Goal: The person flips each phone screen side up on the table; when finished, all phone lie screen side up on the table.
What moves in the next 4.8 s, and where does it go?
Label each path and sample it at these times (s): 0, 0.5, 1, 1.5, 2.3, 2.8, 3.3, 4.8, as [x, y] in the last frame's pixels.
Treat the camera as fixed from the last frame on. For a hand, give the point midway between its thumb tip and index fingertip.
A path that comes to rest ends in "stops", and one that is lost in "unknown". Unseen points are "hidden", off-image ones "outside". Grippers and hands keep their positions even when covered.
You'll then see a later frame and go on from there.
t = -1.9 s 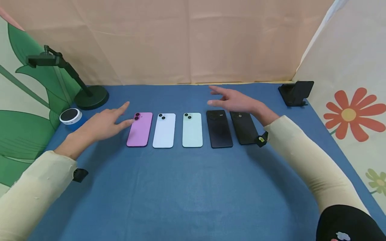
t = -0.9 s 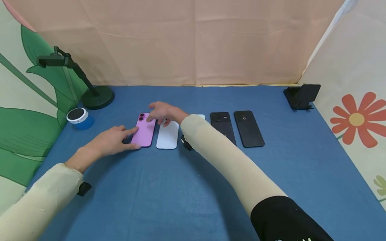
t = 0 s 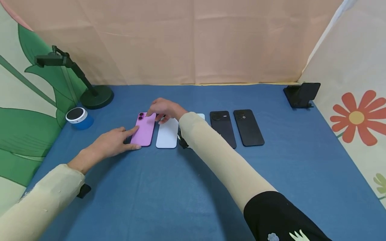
pink phone: [144, 129] [141, 127] [142, 128] [143, 127] [144, 128] [145, 128] [145, 128] [137, 121]
left hand: [137, 138] [136, 136] [136, 137] [137, 137] [139, 138] [149, 138] [149, 137] [125, 119]

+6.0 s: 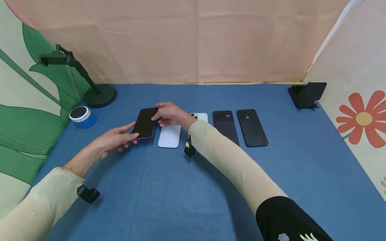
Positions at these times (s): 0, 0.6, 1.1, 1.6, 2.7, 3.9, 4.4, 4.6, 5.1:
left hand: [135, 127] [136, 130] [137, 132] [138, 132] [138, 138] [154, 132] [160, 138] stops
right hand: [151, 111] [151, 114] [151, 115] [151, 116] [150, 116] [172, 104] [175, 108] stops

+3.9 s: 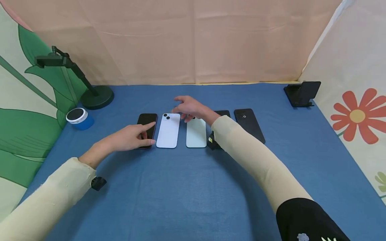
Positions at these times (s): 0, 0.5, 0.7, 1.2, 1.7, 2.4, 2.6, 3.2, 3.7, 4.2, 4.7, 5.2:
pale lavender-white phone: [168, 131] [168, 131] [168, 131] [168, 130] [168, 130] [167, 129] [167, 129] [168, 130] [169, 128] [170, 127] [170, 127] [165, 120]
left hand: [152, 132] [158, 138] [159, 139] [159, 138] [160, 138] [159, 138] [159, 138] [160, 138] [171, 135] [174, 136] [171, 133] [161, 126]
right hand: [170, 105] [172, 109] [171, 110] [171, 110] [171, 112] [170, 114] [171, 114] [172, 114] [171, 114] [172, 113] [172, 112] [171, 103]

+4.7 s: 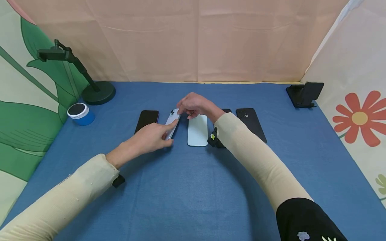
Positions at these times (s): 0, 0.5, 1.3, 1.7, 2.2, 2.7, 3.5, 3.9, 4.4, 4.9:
pale lavender-white phone: [172, 125] [167, 118] [166, 118] [167, 115] [168, 117] [169, 118] [169, 121] [170, 124] stops
left hand: [173, 131] [163, 123] [155, 116] [156, 116] [159, 119] [159, 120] [161, 125] [161, 127] stops
right hand: [174, 110] [174, 100] [175, 107] [173, 104] [173, 105] [173, 105] [173, 109] [173, 111] stops

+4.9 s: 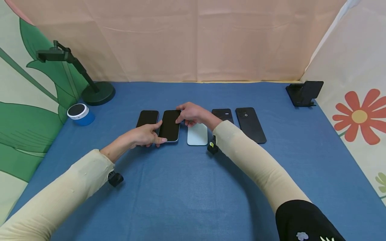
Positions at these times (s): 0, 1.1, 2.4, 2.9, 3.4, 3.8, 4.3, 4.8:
left hand: [162, 129] [163, 130] [164, 136] [164, 136] [165, 134] [178, 123] [190, 133] [192, 136]
right hand: [173, 114] [173, 115] [173, 115] [173, 115] [174, 112] [193, 104] [199, 108] [199, 109]

